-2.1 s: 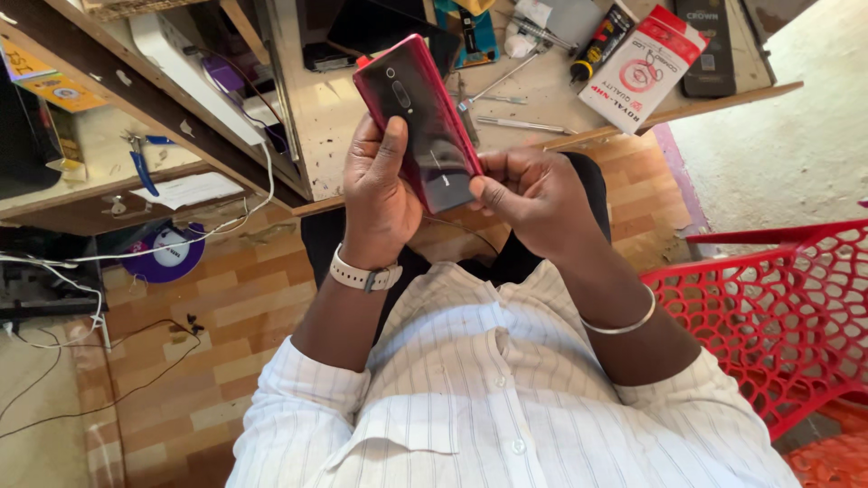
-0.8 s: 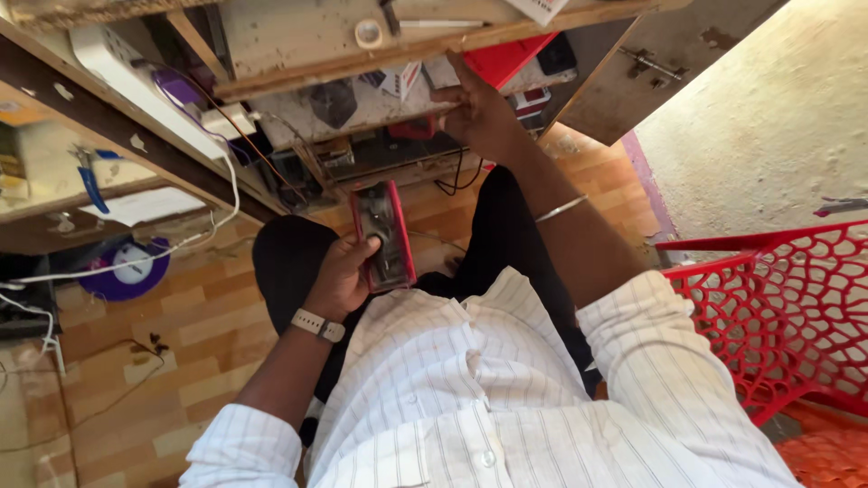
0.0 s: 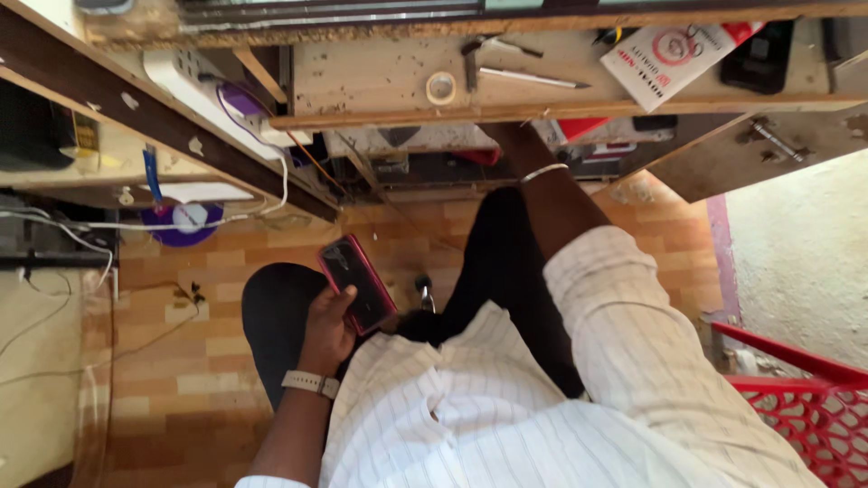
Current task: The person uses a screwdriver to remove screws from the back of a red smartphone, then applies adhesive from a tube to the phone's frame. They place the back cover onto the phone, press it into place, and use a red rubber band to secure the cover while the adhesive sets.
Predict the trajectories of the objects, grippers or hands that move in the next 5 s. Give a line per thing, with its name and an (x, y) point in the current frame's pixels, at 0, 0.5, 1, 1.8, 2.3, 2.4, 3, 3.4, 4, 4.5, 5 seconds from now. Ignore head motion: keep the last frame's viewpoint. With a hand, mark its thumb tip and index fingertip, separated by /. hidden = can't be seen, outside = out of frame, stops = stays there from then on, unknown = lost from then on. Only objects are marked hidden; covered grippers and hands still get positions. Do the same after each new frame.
red smartphone: (358, 283) (333, 298) (318, 312) (299, 325) (269, 364) (263, 374) (276, 359) (287, 344) (292, 338) (301, 328) (346, 304)
bunch of red rubber bands: hidden hidden hidden hidden hidden hidden hidden hidden hidden (555, 105) (546, 122)
left hand: (357, 281)/(361, 271) (332, 299)/(330, 288) (319, 311)/(318, 298) (297, 318)/(300, 305) (261, 352)/(263, 337) (255, 362)/(261, 347) (270, 350)/(274, 336) (283, 334)/(288, 321) (288, 331)/(292, 319) (301, 332)/(299, 312) (342, 326)/(352, 300)
right hand: (447, 94)/(474, 29) (554, 207)/(574, 150) (536, 195)/(553, 137) (452, 41)/(473, 8) (463, 44)/(482, 18) (451, 39)/(469, 14) (476, 36)/(490, 17) (488, 33)/(499, 18) (497, 43)/(501, 33) (549, 113)/(549, 112) (541, 130)/(550, 122)

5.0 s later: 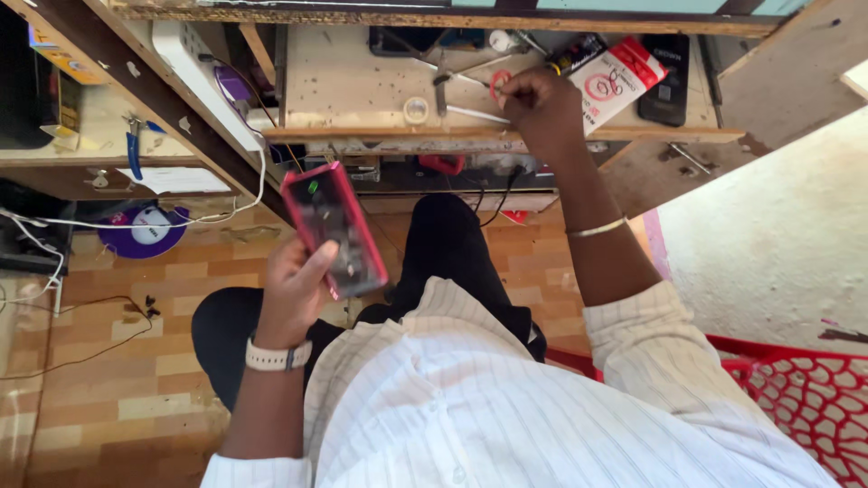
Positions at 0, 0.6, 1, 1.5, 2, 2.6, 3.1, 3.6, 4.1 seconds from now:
red smartphone: (335, 229) (360, 138) (351, 147) (340, 141) (345, 137) (360, 139) (342, 165) (346, 188) (367, 173)
bunch of red rubber bands: (500, 85) (465, 164) (402, 157) (387, 146) (406, 145) (396, 144) hidden hidden hidden
red rubber band: hidden hidden hidden hidden hidden hidden (410, 74) (364, 110) (390, 109)
left hand: (331, 246)/(340, 229) (365, 153)/(379, 146) (372, 165)/(374, 157) (365, 154)/(367, 154) (367, 152)/(369, 153) (377, 155)/(378, 154) (353, 184)/(329, 129) (340, 192)/(336, 158) (363, 168)/(375, 111)
right hand: (497, 92)/(504, 85) (455, 163)/(451, 154) (394, 153)/(387, 141) (426, 139)/(420, 130) (419, 149)/(419, 141) (391, 149)/(398, 138) (410, 83)/(392, 56) (389, 118)/(354, 85) (392, 122)/(393, 100)

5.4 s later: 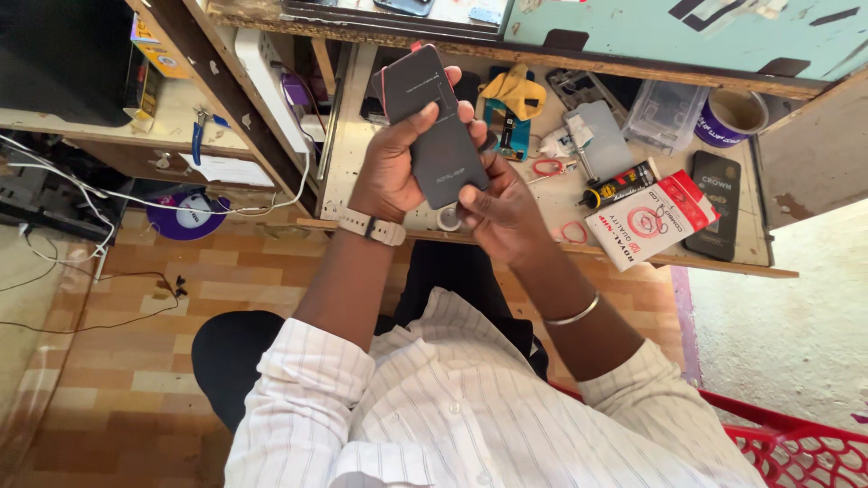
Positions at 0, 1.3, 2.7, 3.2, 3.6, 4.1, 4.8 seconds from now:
red smartphone: (433, 126) (392, 139) (420, 209) (401, 244) (405, 228) (372, 187) (389, 178)
red rubber band: (431, 136) (404, 162) (424, 231) (399, 256) (389, 218) (376, 169) (407, 202)
red rubber band: (574, 232) hidden (468, 153) (426, 187) (404, 175) (384, 130) (381, 134)
left hand: (431, 107)/(454, 71) (385, 118)/(398, 113) (416, 203)/(419, 173) (381, 227)/(440, 244) (424, 230)/(441, 224) (356, 168)/(408, 170) (365, 165)/(385, 144)
right hand: (473, 191)/(476, 170) (559, 168)/(559, 157) (477, 212)/(473, 148) (437, 207)/(432, 156) (454, 278)/(412, 194) (404, 263)/(413, 202) (402, 268)/(436, 226)

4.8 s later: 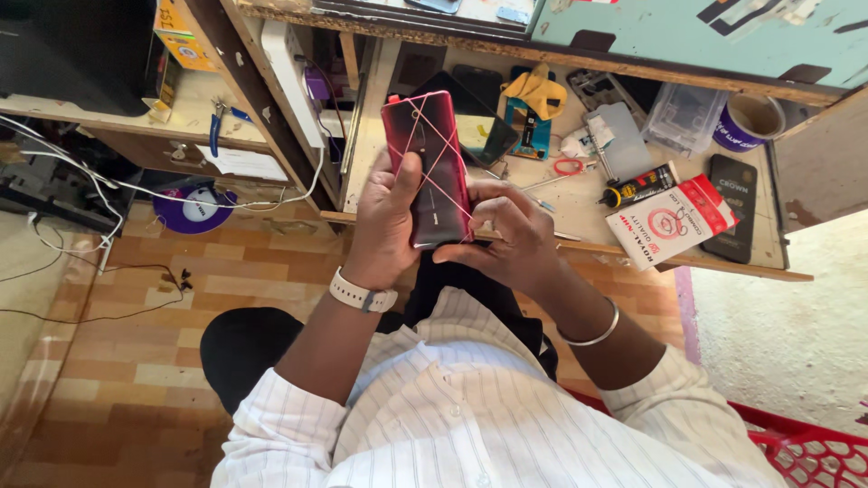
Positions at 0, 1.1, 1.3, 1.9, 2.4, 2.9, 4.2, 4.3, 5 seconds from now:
red smartphone: (429, 169) (391, 158) (416, 168) (457, 173) (453, 201) (420, 174) (472, 238) (471, 241) (463, 250)
bunch of red rubber bands: (567, 167) (567, 167) (567, 167) (541, 175) (494, 214) (444, 156) stops
red rubber band: (445, 194) (403, 185) (422, 192) (458, 214) (471, 255) (430, 197) (471, 264) (470, 269) hidden
red rubber band: (426, 125) (409, 172) (419, 178) (465, 180) (472, 228) (440, 189) (484, 266) (481, 273) hidden
red rubber band: hidden hidden hidden hidden hidden hidden (554, 172) (550, 163) (487, 199)
left hand: (407, 156)/(422, 136) (383, 143)/(415, 109) (399, 137)/(410, 124) (458, 161)/(427, 98) (468, 193)/(464, 197) (443, 144)/(431, 167) (488, 228)/(488, 228) (487, 238)/(491, 227) (472, 241)/(487, 257)
right hand: (438, 259)/(473, 218) (487, 267)/(508, 210) (604, 193)/(616, 175) (553, 180)/(547, 177) (522, 229)/(504, 228) (562, 148)/(555, 145) (552, 175)/(537, 162) (544, 172)/(532, 152) (512, 233)/(502, 198)

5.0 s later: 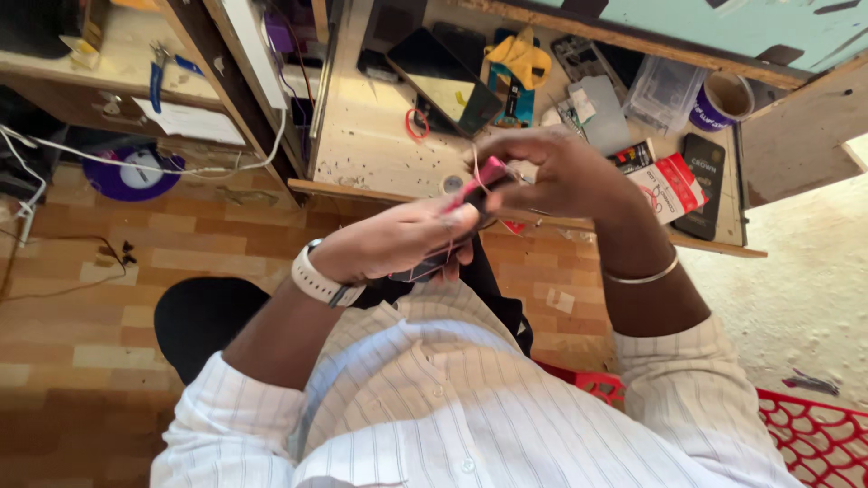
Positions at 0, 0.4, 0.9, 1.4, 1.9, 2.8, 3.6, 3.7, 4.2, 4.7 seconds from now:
red smartphone: (452, 224) (487, 192) (446, 188) (456, 186) (483, 215) (333, 115) (366, 87) (375, 85) (441, 43) (428, 7)
red rubber band: hidden hidden (442, 222) hidden hidden (350, 146) (379, 128) (385, 111) (448, 66) (442, 58)
red rubber band: hidden hidden hidden hidden hidden (353, 131) (351, 98) (356, 82) (426, 39) (419, 20)
red rubber band: (477, 169) (533, 170) (506, 159) (492, 173) (521, 214) (312, 61) (339, 43) (327, 36) (378, 0) outside
left hand: (464, 215)/(476, 231) (483, 238)/(482, 151) (426, 197)/(471, 161) (468, 229)/(470, 145) (486, 267)/(522, 190) (320, 96)/(345, 95) (379, 97)/(351, 59) (387, 80)/(349, 38) (451, 42)/outside (444, 28)/outside
right hand: (503, 206)/(493, 169) (669, 153)/(546, 130) (669, 186)/(573, 174) (597, 329)/(521, 196) (592, 193)/(518, 180) (457, 125)/(456, 113) (527, 266)/(534, 246) (519, 252)/(527, 240) (509, 147)/(529, 119) (524, 51)/(543, 37)

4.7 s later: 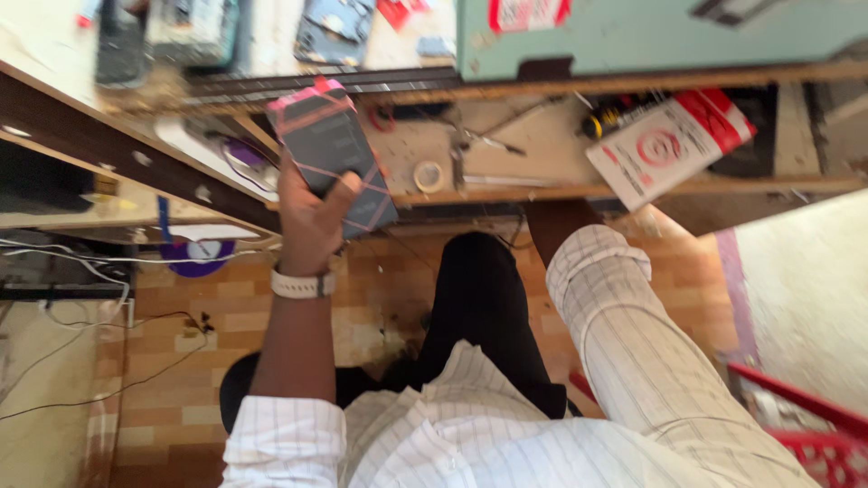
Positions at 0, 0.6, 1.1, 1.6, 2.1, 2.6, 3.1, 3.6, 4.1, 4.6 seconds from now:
red smartphone: (332, 156) (328, 128) (325, 129) (327, 131) (339, 149) (354, 283) (345, 360) (336, 322) (336, 334) (344, 342)
red rubber band: (364, 203) (362, 165) (356, 163) (361, 166) (368, 241) (374, 314) (363, 390) (365, 386) (367, 383) (369, 380)
red rubber band: (325, 174) (317, 138) (315, 139) (314, 140) (327, 215) (340, 290) hidden hidden hidden hidden
red rubber band: (316, 117) (309, 81) (310, 82) (308, 82) (325, 101) (343, 238) (320, 313) (302, 282) (310, 290) (318, 295)
bunch of red rubber bands: hidden hidden hidden hidden hidden (494, 356) (377, 337) (376, 320) (367, 318) (368, 323)
left hand: (355, 176)/(331, 125) (348, 138)/(331, 96) (344, 142)/(328, 100) (346, 141)/(327, 98) (357, 165)/(341, 110) (371, 290)/(334, 232) (366, 353)/(374, 342) (346, 313)/(351, 315) (354, 329)/(355, 319) (368, 332)/(363, 325)
right hand: (493, 117)/(515, 92) (472, 24)/(492, 5) (470, 15)/(487, 2) (486, 34)/(500, 24) (510, 96)/(519, 91) (484, 349)/(480, 347) (387, 321)/(388, 319) (396, 324)/(390, 315) (379, 312)/(373, 306) (371, 311)/(367, 302)

